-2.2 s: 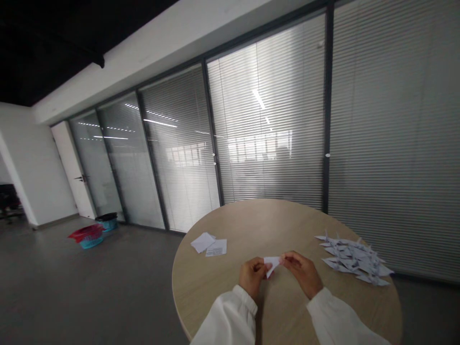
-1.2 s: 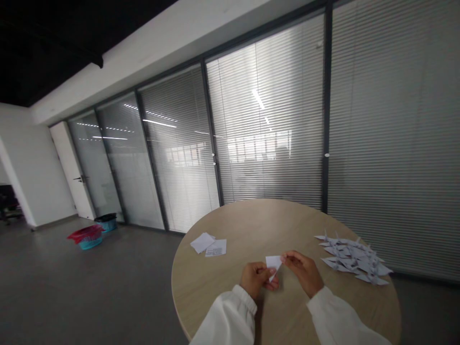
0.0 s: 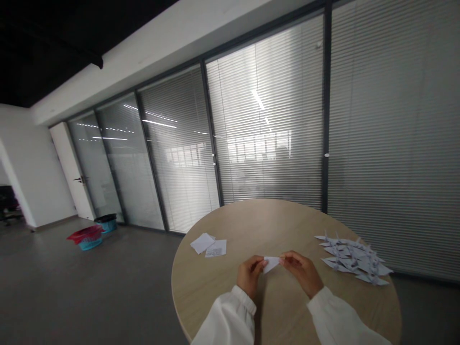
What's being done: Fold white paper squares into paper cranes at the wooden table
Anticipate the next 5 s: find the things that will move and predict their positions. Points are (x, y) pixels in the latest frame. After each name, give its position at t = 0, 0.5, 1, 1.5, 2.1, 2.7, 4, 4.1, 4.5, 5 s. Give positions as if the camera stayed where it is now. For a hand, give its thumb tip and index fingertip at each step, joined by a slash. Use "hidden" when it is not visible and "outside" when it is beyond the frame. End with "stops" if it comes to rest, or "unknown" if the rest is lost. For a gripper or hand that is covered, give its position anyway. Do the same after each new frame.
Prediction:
white origami paper square: (271, 263) (278, 277) (280, 285) (281, 283) (278, 282) (282, 279) (270, 272) (270, 271) (268, 265) (274, 267)
left hand: (266, 261)/(269, 264) (273, 272)/(276, 275) (276, 278)/(278, 279) (277, 278)/(277, 279) (278, 275)/(278, 279) (279, 274)/(278, 281) (266, 262)/(269, 270) (266, 261)/(269, 268) (261, 257)/(262, 256) (276, 273)/(271, 253)
right hand: (282, 260)/(281, 262) (279, 268)/(276, 273) (279, 272)/(277, 275) (279, 270)/(279, 274) (278, 271)/(280, 274) (280, 265)/(281, 273) (278, 270)/(279, 278) (278, 268)/(280, 277) (281, 266)/(280, 275) (281, 263)/(287, 274)

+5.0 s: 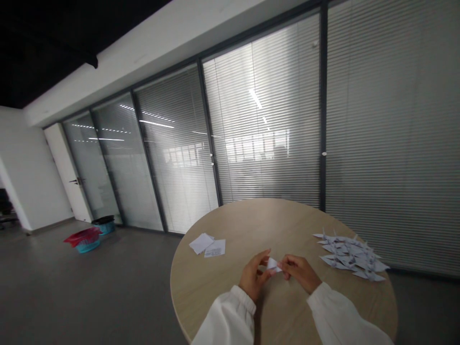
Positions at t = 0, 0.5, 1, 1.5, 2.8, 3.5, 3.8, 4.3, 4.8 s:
left hand: (274, 271)/(269, 252) (260, 256)/(263, 254) (262, 260)/(262, 254) (266, 262)/(266, 256) (263, 259)/(265, 256) (272, 270)/(271, 260) (273, 270)/(274, 267) (273, 272)/(269, 266) (266, 259)/(267, 265)
right hand: (279, 262)/(285, 272) (279, 264)/(283, 270) (275, 280)/(269, 271) (275, 268)/(276, 271) (281, 263)/(274, 255) (278, 260)/(282, 260) (278, 262)/(276, 258) (278, 261)/(280, 266) (278, 265)/(280, 271)

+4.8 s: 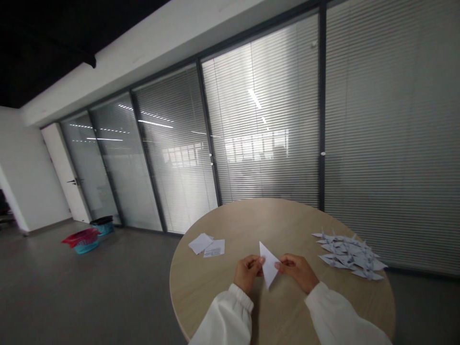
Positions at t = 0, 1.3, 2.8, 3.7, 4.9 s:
white origami paper square: (269, 265) (273, 254) (272, 256) (266, 262) (272, 263)
left hand: (265, 259)/(266, 264) (273, 269)/(271, 278) (274, 271)/(268, 251) (260, 254)/(264, 254) (275, 275)/(270, 257)
right hand: (277, 265)/(279, 270) (281, 256)/(281, 260) (277, 264)/(275, 246) (286, 277)/(269, 267) (277, 263)/(280, 262)

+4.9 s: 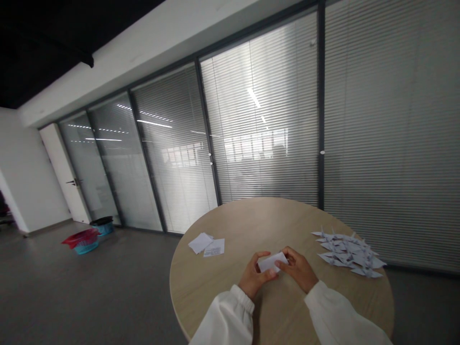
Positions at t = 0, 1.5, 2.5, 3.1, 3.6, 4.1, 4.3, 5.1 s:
left hand: (274, 274)/(270, 256) (272, 266)/(266, 254) (272, 265)/(262, 255) (265, 259)/(261, 258) (270, 263)/(266, 264) (269, 262)/(267, 266) (266, 259)/(265, 264) (267, 260)/(266, 272)
right hand: (277, 262)/(280, 261) (278, 261)/(278, 259) (277, 262)/(276, 263) (278, 260)/(276, 261) (279, 260)/(278, 262) (277, 262)/(277, 266) (275, 267)/(276, 271) (275, 267)/(275, 270)

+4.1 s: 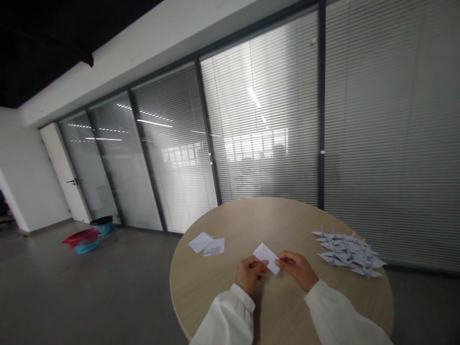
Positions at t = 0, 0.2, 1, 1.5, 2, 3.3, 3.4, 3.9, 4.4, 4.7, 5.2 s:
white origami paper square: (267, 258) (268, 260) (269, 257) (270, 254) (271, 252) (272, 261) (273, 262) (275, 266) (278, 271) (278, 271) (272, 265)
left hand: (268, 261)/(267, 266) (265, 258)/(265, 263) (267, 260)/(266, 272) (270, 262)/(268, 272) (268, 262)/(269, 275) (272, 265)/(274, 267) (277, 271)/(274, 269) (276, 270)/(275, 273) (279, 271)/(276, 278) (276, 271)/(275, 274) (268, 261)/(268, 263)

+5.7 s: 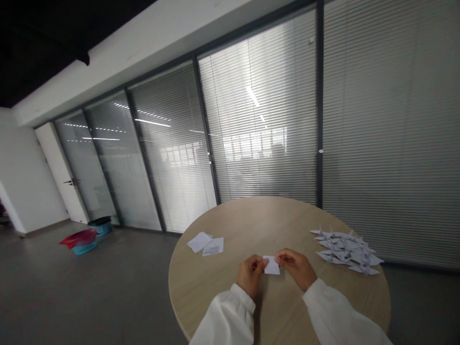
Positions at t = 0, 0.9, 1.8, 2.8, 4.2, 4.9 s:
left hand: (267, 260)/(267, 268) (263, 258)/(264, 268) (262, 259)/(263, 266) (263, 256)/(267, 256) (269, 262)/(268, 272) (265, 258)/(265, 254)

